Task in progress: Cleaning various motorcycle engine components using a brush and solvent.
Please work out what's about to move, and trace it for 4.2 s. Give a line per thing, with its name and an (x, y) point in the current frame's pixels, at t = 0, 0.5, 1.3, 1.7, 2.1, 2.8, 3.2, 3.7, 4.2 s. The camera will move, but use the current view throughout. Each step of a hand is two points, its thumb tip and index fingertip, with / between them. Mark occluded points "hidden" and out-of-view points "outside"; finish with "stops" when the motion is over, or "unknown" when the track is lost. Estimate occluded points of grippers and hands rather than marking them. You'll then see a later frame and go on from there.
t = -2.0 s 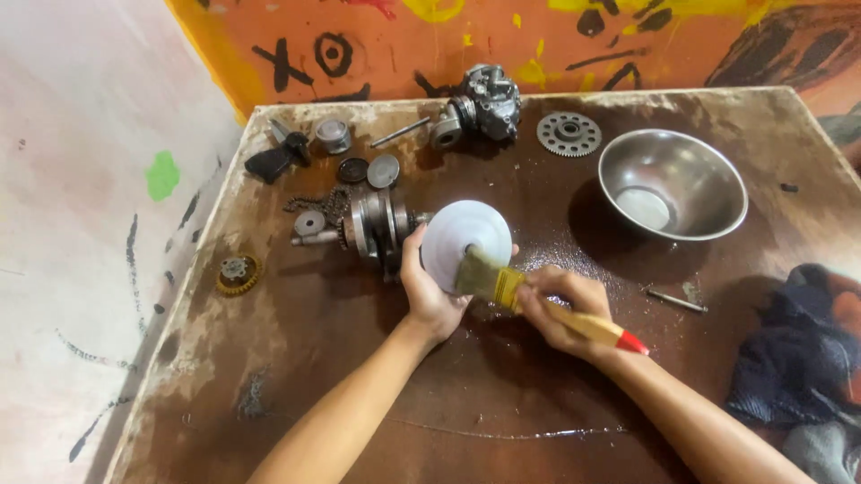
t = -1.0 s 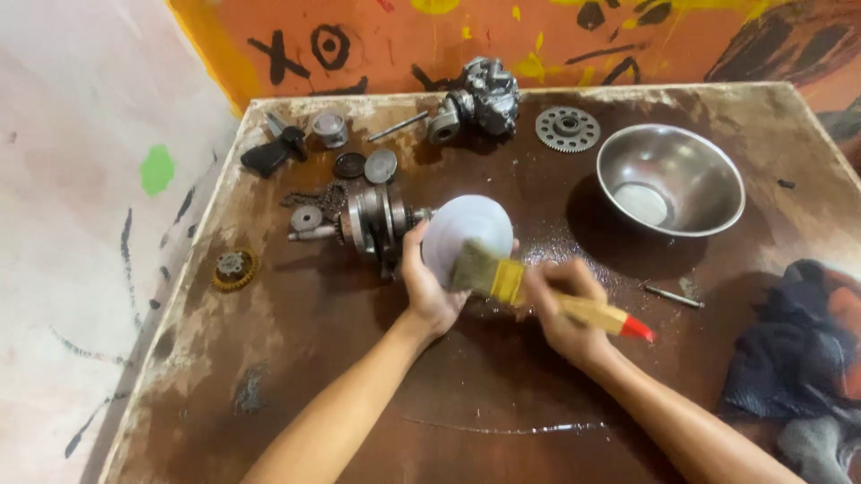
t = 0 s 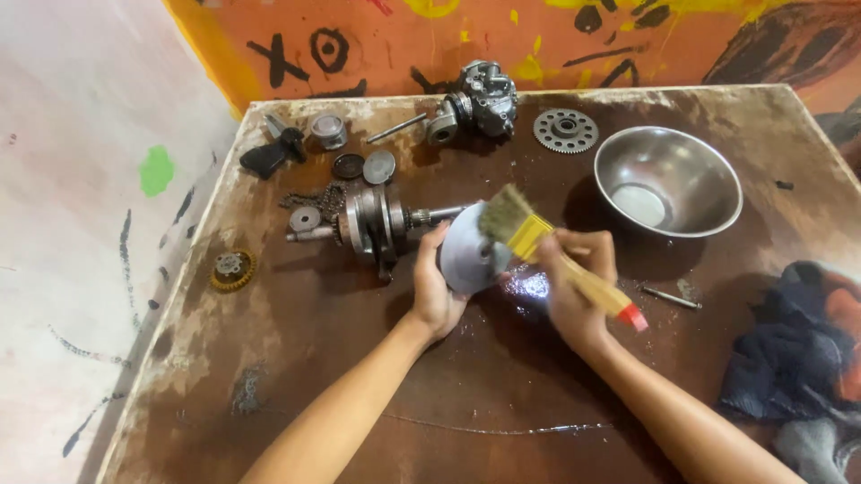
wooden paintbrush with red tip: (562, 259) (557, 264) (560, 277) (531, 311) (569, 268) (549, 297) (554, 280) (554, 268) (555, 271)
left hand: (437, 224)/(482, 207) (444, 228)/(490, 221) (410, 222)/(455, 207) (418, 220)/(473, 211) (412, 224)/(460, 210) (413, 224)/(462, 207) (438, 229)/(485, 221) (441, 226)/(486, 218) (415, 222)/(464, 209)
right hand: (548, 243)/(561, 244) (538, 252)/(564, 245) (532, 259)/(537, 235) (505, 286)/(501, 265) (548, 244)/(549, 231) (524, 264)/(524, 243) (537, 260)/(537, 238) (536, 242)/(533, 210) (531, 248)/(524, 220)

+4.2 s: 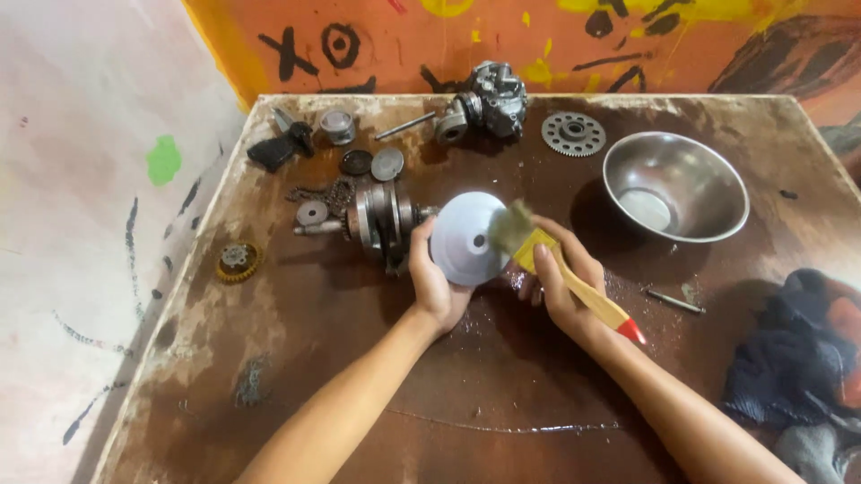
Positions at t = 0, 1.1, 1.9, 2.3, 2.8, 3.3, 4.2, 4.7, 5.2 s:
round finned metal pulley disc: (471, 238) (462, 235) (483, 249) (491, 251) (490, 250) (476, 245) (475, 239) (466, 239) (473, 241)
wooden paintbrush with red tip: (562, 273) (559, 279) (559, 277) (536, 314) (555, 305) (558, 279) (547, 290) (554, 300) (543, 302)
left hand: (424, 220)/(472, 209) (411, 220)/(459, 204) (446, 227)/(491, 212) (453, 226)/(498, 209) (461, 231)/(500, 206) (431, 225)/(476, 210) (426, 223)/(475, 212) (417, 222)/(469, 199) (426, 223)/(481, 209)
right hand: (539, 249)/(532, 221) (536, 258)/(531, 228) (541, 255)/(544, 221) (503, 299)/(497, 266) (522, 284)/(519, 245) (534, 259)/(532, 224) (517, 278)/(511, 248) (521, 286)/(514, 254) (510, 288)/(506, 251)

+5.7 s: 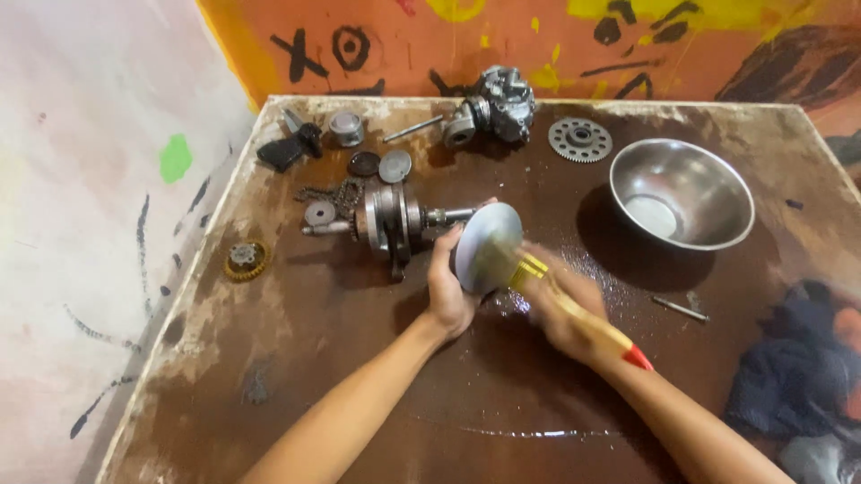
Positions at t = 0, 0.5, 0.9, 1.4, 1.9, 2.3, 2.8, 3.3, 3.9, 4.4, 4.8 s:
round finned metal pulley disc: (488, 247) (491, 246) (495, 253) (486, 249) (487, 253) (493, 241) (507, 258) (508, 254) (478, 249) (485, 253) (485, 251)
wooden paintbrush with red tip: (564, 304) (567, 273) (561, 318) (551, 314) (565, 303) (590, 317) (588, 284) (707, 183) (528, 293) (545, 304) (555, 271)
left hand: (452, 228)/(495, 205) (459, 226)/(496, 199) (461, 227)/(504, 199) (450, 227)/(493, 195) (457, 225)/(491, 194) (476, 231)/(478, 224) (463, 227)/(488, 212) (447, 224)/(488, 199) (435, 228)/(462, 198) (447, 222)/(472, 210) (445, 230)/(472, 194)
right hand: (529, 281)/(525, 248) (540, 255)/(545, 220) (521, 301)/(510, 271) (519, 299)/(510, 265) (536, 287)/(530, 248) (579, 297)/(572, 262) (551, 264)/(535, 247) (681, 193)/(694, 197) (503, 256)/(510, 244) (520, 265)/(522, 253) (525, 253)/(523, 242)

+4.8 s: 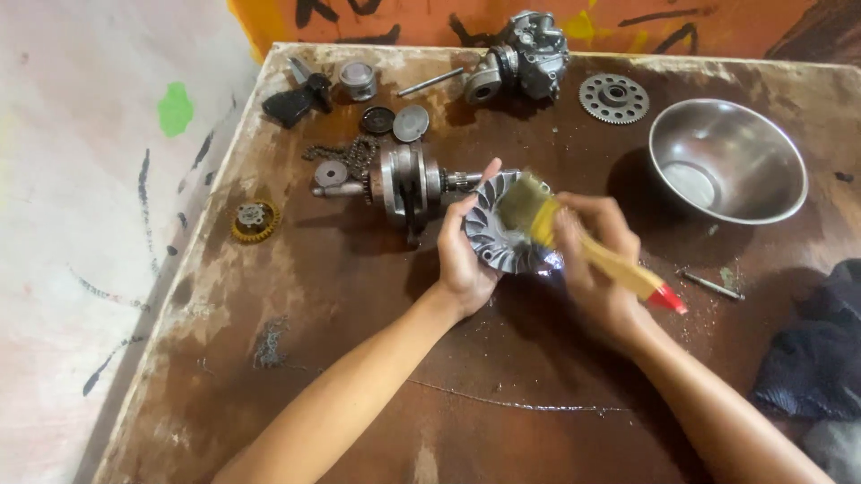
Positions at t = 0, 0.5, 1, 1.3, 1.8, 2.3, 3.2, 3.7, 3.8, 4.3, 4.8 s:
round finned metal pulley disc: (511, 222) (512, 223) (504, 232) (478, 239) stops
wooden paintbrush with red tip: (588, 246) (597, 259) (590, 259) (559, 263) (563, 254) (568, 257) (534, 298) (536, 290) (564, 261) (562, 267) (548, 283)
left hand: (470, 197)/(500, 158) (473, 191)/(515, 168) (460, 198)/(499, 169) (438, 205)/(476, 184) (438, 200)/(478, 180) (443, 201)/(484, 187) (435, 200)/(473, 184) (434, 200)/(470, 180) (439, 204)/(477, 186) (439, 202)/(478, 183) (439, 200)/(481, 180)
right hand: (556, 225)/(554, 214) (563, 228)/(560, 217) (555, 231)/(552, 215) (521, 237)/(518, 224) (516, 233)/(513, 216) (528, 232)/(527, 215) (511, 255)/(520, 240) (513, 249)/(524, 239) (524, 237)/(532, 227) (525, 241)/(534, 228) (518, 247)/(526, 239)

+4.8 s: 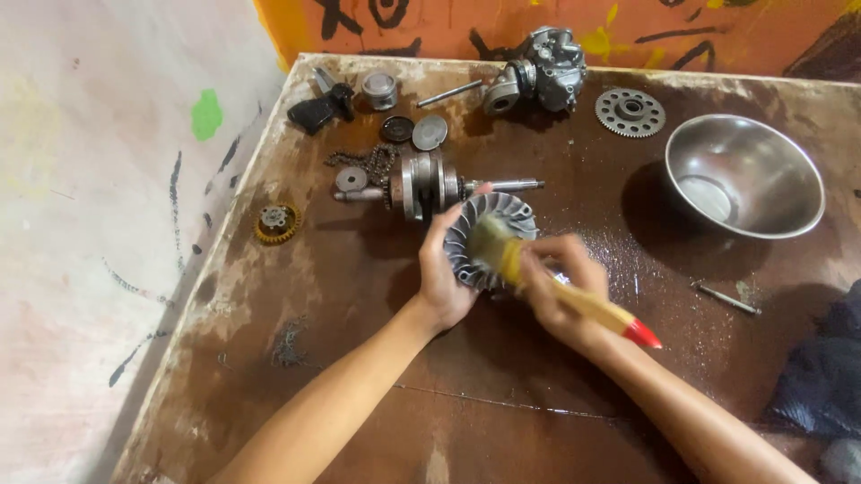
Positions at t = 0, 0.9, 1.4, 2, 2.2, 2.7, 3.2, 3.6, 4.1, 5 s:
wooden paintbrush with red tip: (558, 288) (576, 276) (575, 271) (572, 300) (571, 283) (562, 288) (569, 271) (559, 291) (553, 312) (563, 303)
right hand: (529, 252)/(536, 245) (543, 243)/(551, 234) (537, 246)/(543, 240) (540, 264)/(543, 258) (533, 263)/(535, 255) (521, 273)/(526, 265) (534, 254)/(538, 249) (519, 266)/(525, 258) (524, 272)/(524, 269) (531, 266)/(537, 266)

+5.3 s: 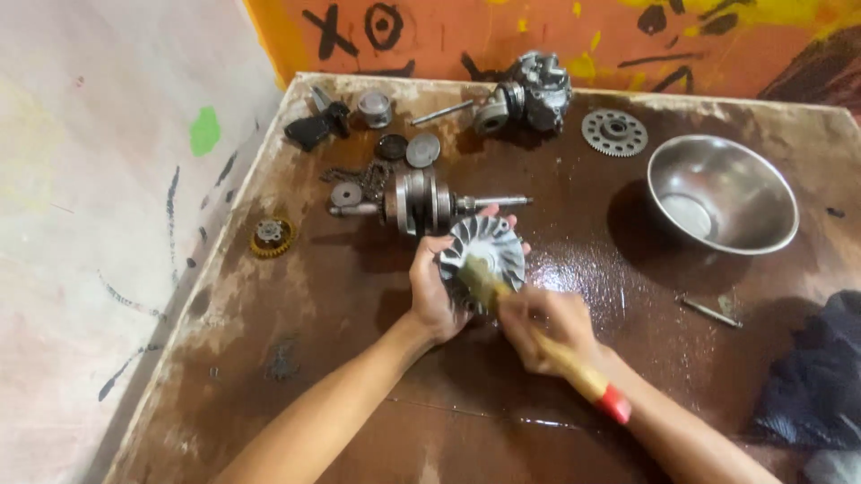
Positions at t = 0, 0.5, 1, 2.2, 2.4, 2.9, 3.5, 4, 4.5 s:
round finned metal pulley disc: (483, 261) (485, 262) (486, 258) (483, 254) (483, 255) (488, 249) (489, 238) (492, 233) (493, 240)
wooden paintbrush with red tip: (541, 339) (538, 329) (555, 321) (567, 278) (554, 311) (559, 317) (564, 287) (556, 295) (573, 279)
left hand: (448, 235)/(499, 205) (457, 231)/(492, 195) (455, 234)/(477, 190) (445, 229)/(479, 189) (444, 239)/(483, 194) (448, 242)/(488, 198) (446, 242)/(477, 193) (437, 219)/(476, 192) (443, 230)/(473, 185)
right hand: (519, 288)/(520, 287) (511, 283)/(516, 274) (524, 289)/(523, 276) (525, 265)/(538, 255) (519, 270)/(530, 260) (526, 274)/(536, 267) (526, 278)/(527, 263) (517, 278)/(521, 272) (538, 258)/(544, 255)

